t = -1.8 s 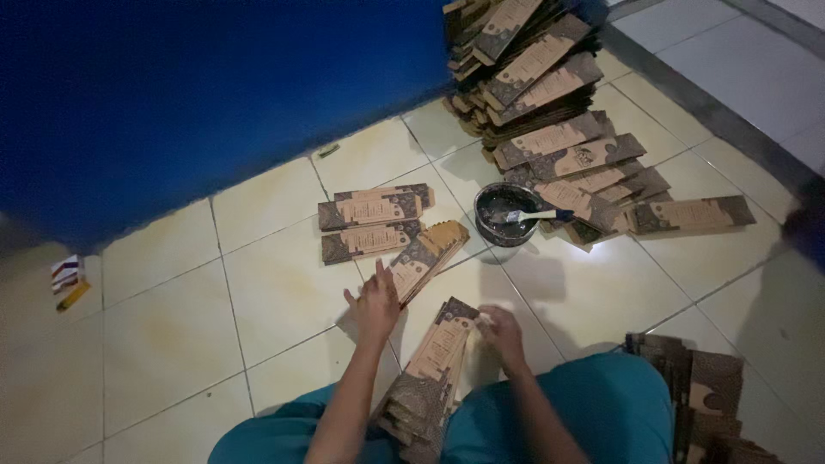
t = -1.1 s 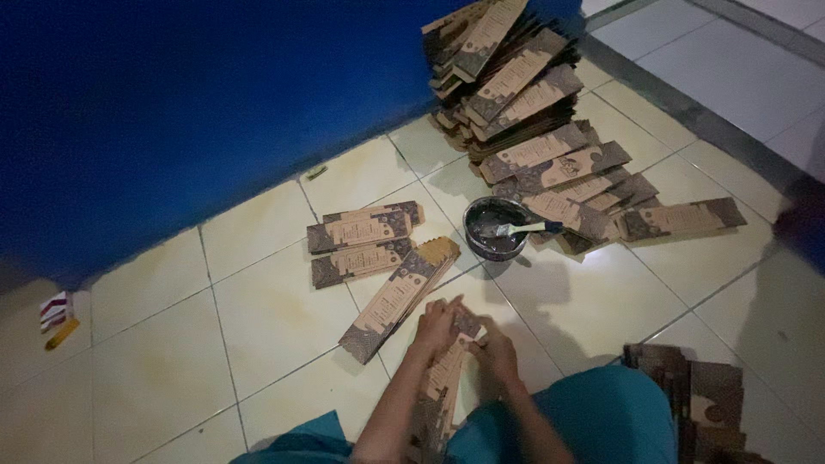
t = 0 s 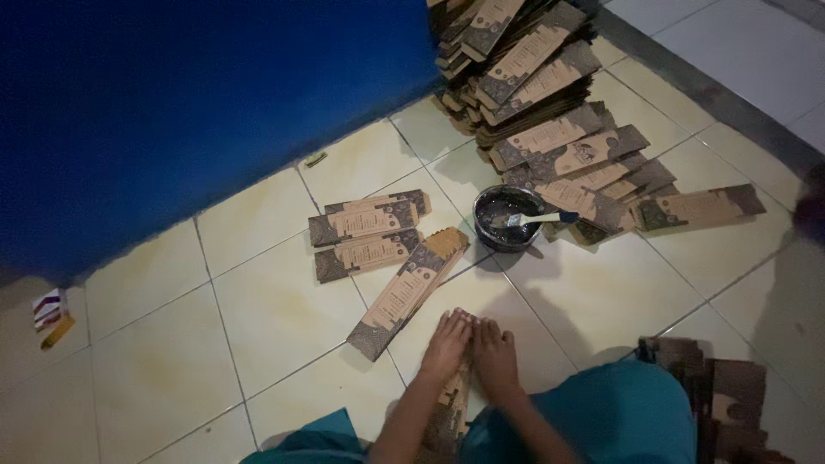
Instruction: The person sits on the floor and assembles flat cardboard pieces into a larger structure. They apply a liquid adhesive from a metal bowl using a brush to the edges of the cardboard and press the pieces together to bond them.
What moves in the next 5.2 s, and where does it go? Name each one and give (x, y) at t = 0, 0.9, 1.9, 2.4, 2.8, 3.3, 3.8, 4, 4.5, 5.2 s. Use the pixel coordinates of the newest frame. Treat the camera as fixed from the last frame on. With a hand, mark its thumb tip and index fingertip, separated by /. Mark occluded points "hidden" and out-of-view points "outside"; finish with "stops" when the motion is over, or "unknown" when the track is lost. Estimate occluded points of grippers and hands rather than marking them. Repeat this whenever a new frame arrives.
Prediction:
stack of folded cardboard sleeves: (442, 412) (442, 412) (442, 412) (440, 402) (452, 401) (421, 388) (419, 408) (425, 418) (406, 458) (411, 414)
printed brown cardboard sleeve: (402, 296) (450, 320) (455, 372) hidden hidden hidden hidden hidden hidden hidden
left hand: (458, 341)/(466, 319) (452, 346)/(439, 296) (462, 336)/(468, 313) (443, 359)/(426, 338) (459, 362)/(455, 331) (457, 393)/(456, 370) (481, 443)/(467, 414) (477, 447)/(463, 426) (472, 436)/(468, 405) (418, 297)/(404, 269)
right hand: (481, 347)/(478, 319) (497, 317)/(495, 306) (483, 339)/(482, 318) (477, 345)/(475, 332) (531, 328)/(532, 312) (488, 367)/(482, 354) (486, 385)/(477, 351) (484, 382)/(480, 355) (477, 409)/(466, 404) (483, 330)/(480, 322)

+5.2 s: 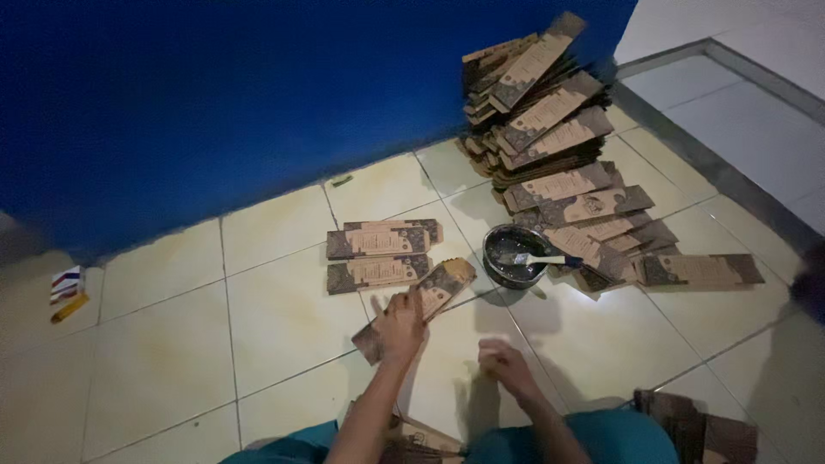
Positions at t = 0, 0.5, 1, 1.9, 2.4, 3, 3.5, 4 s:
printed brown cardboard sleeve: (409, 312) (461, 370) (459, 374) (460, 378) hidden hidden hidden hidden
printed brown cardboard sleeve: hidden (412, 308) (412, 308) (415, 302) (470, 367) (470, 373) (463, 373) (458, 386)
printed brown cardboard sleeve: hidden hidden hidden hidden (414, 303) (414, 303) (414, 303) (471, 330)
left hand: (423, 318)/(413, 288) (483, 349)/(480, 311) (486, 347)/(487, 323) (443, 307)/(419, 265) (488, 326)/(491, 300) (480, 352)/(489, 324) (460, 316)/(462, 301) (484, 349)/(473, 286)
right hand: (482, 357)/(480, 350) (498, 344)/(499, 330) (498, 338)/(503, 339) (516, 331)/(519, 317) (492, 345)/(500, 331) (499, 350)/(504, 329) (500, 350)/(502, 336) (507, 334)/(508, 323)

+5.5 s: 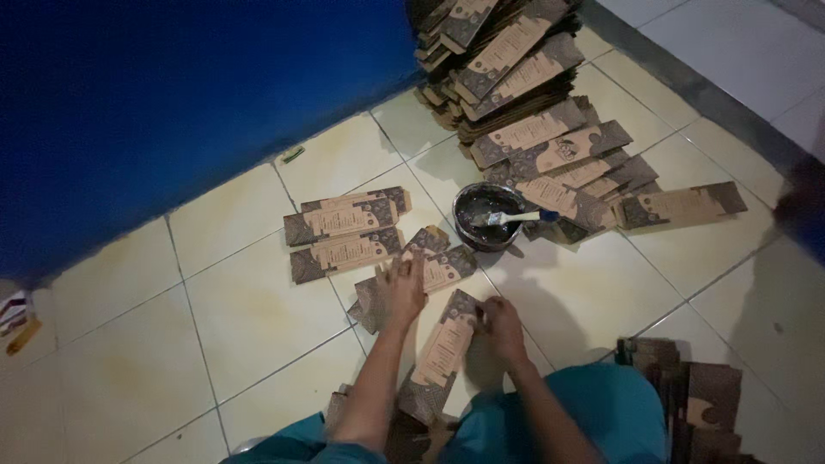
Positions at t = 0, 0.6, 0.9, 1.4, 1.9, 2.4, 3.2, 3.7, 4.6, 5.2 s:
printed brown cardboard sleeve: (415, 280) (451, 343) (444, 362) (444, 360) (442, 364) hidden hidden hidden hidden hidden
printed brown cardboard sleeve: hidden (398, 283) (398, 283) (398, 283) (396, 281) (450, 351) (457, 371) (449, 367) hidden hidden
printed brown cardboard sleeve: hidden hidden hidden hidden hidden (403, 279) (403, 279) (402, 275) (446, 369) (457, 372)
stack of folded cardboard sleeves: hidden hidden hidden hidden hidden hidden hidden (434, 373) (434, 373) (452, 377)
left hand: (419, 293)/(417, 249) (464, 302)/(461, 269) (461, 317)/(466, 293) (460, 327)/(465, 302) (406, 297)/(381, 256) (474, 322)/(469, 275) (458, 338)/(465, 311) (409, 294)/(391, 258) (455, 318)/(462, 297) (457, 341)/(462, 310)

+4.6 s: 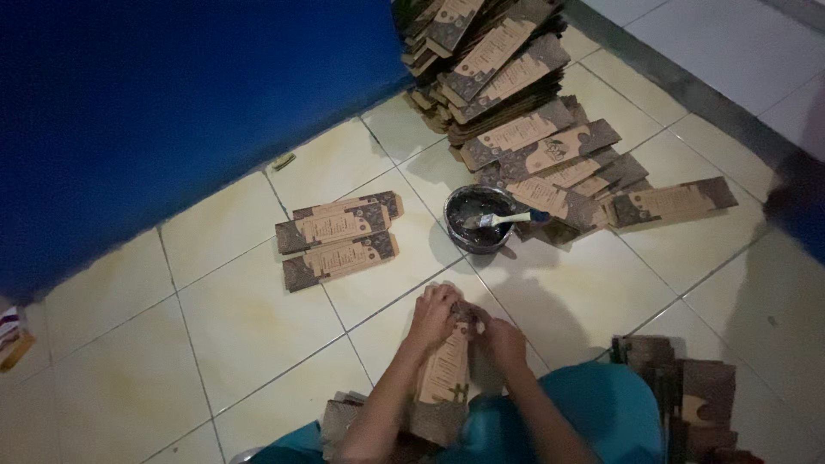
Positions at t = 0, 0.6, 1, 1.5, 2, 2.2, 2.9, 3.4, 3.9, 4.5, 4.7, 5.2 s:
stack of folded cardboard sleeves: (367, 432) (367, 432) (367, 432) (367, 432) (367, 432) (367, 432) (371, 461) (372, 452) (378, 417) (379, 393) (379, 393) hidden
stack of folded cardboard sleeves: (436, 378) (451, 378) (450, 378) (442, 352) (399, 357) (399, 356) (390, 399) (387, 402) (382, 400) (378, 384) (378, 384) hidden
left hand: (453, 319)/(459, 297) (456, 341)/(460, 311) (457, 337)/(458, 319) (439, 348)/(434, 318) (411, 383)/(406, 373) (433, 420)/(427, 411) (429, 435)/(423, 432) (428, 437)/(420, 433) (435, 435)/(418, 390) (424, 370)/(415, 348) (423, 320)/(414, 304) (426, 226)/(416, 213)
right hand: (478, 334)/(475, 306) (483, 332)/(477, 310) (471, 343)/(472, 321) (487, 315)/(492, 293) (442, 344)/(432, 327) (439, 352)/(428, 329) (434, 396)/(429, 369) (433, 402)/(420, 375) (448, 396)/(437, 376) (437, 378)/(433, 366) (472, 323)/(467, 309) (546, 221)/(565, 187)

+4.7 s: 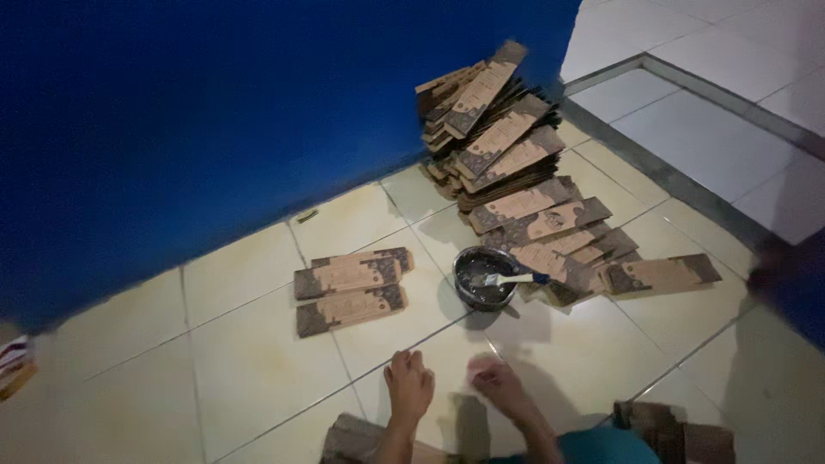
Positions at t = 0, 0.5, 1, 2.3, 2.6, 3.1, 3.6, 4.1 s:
bundle of flat cardboard sleeves: (559, 251) (559, 251) (583, 253) (608, 280) (589, 275) (583, 269) (612, 284) (627, 283)
small bundle of flat cardboard sleeves: hidden hidden hidden (554, 230) (556, 237) (558, 235) (577, 227) (534, 234)
left hand: (428, 374)/(419, 358) (436, 281)/(427, 269) (539, 245)/(539, 231) (565, 259)/(570, 257) (529, 250)/(525, 238) (544, 255)/(522, 232) (555, 244)/(548, 238) (527, 272)/(514, 261)
right hand: (475, 380)/(471, 366) (547, 285)/(563, 255) (587, 298)/(595, 284) (610, 273)/(613, 274) (601, 268)/(589, 278) (594, 257)/(595, 266) (612, 280)/(616, 282) (632, 288)/(621, 279)

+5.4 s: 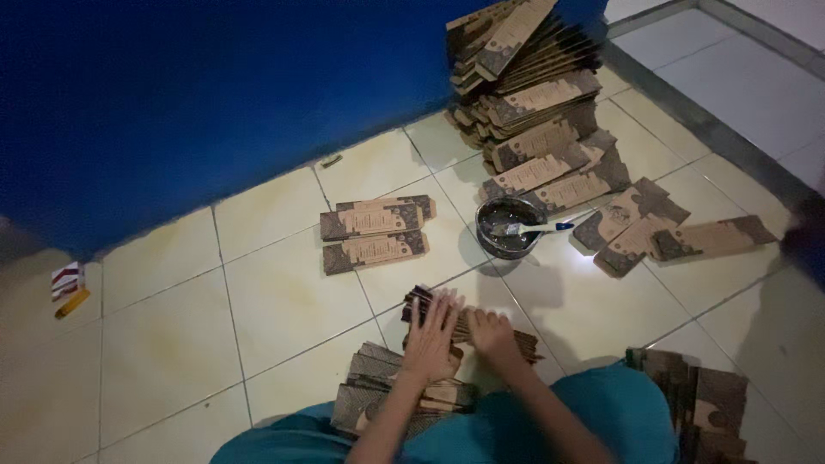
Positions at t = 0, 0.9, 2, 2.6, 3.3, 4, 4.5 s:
bundle of flat cardboard sleeves: (470, 330) (468, 329) (452, 332) (455, 322) (458, 325) (378, 253) (379, 239)
left hand: (459, 356)/(455, 299) (456, 335)/(452, 313) (454, 315)/(451, 309) (469, 312)/(466, 284) (456, 315)/(446, 285) (372, 271)/(346, 254) (381, 270)/(372, 252)
right hand: (475, 338)/(472, 310) (472, 336)/(468, 321) (466, 325)/(461, 321) (472, 310)/(480, 319) (480, 315)/(485, 322) (398, 251)/(409, 240) (393, 223)/(390, 198)

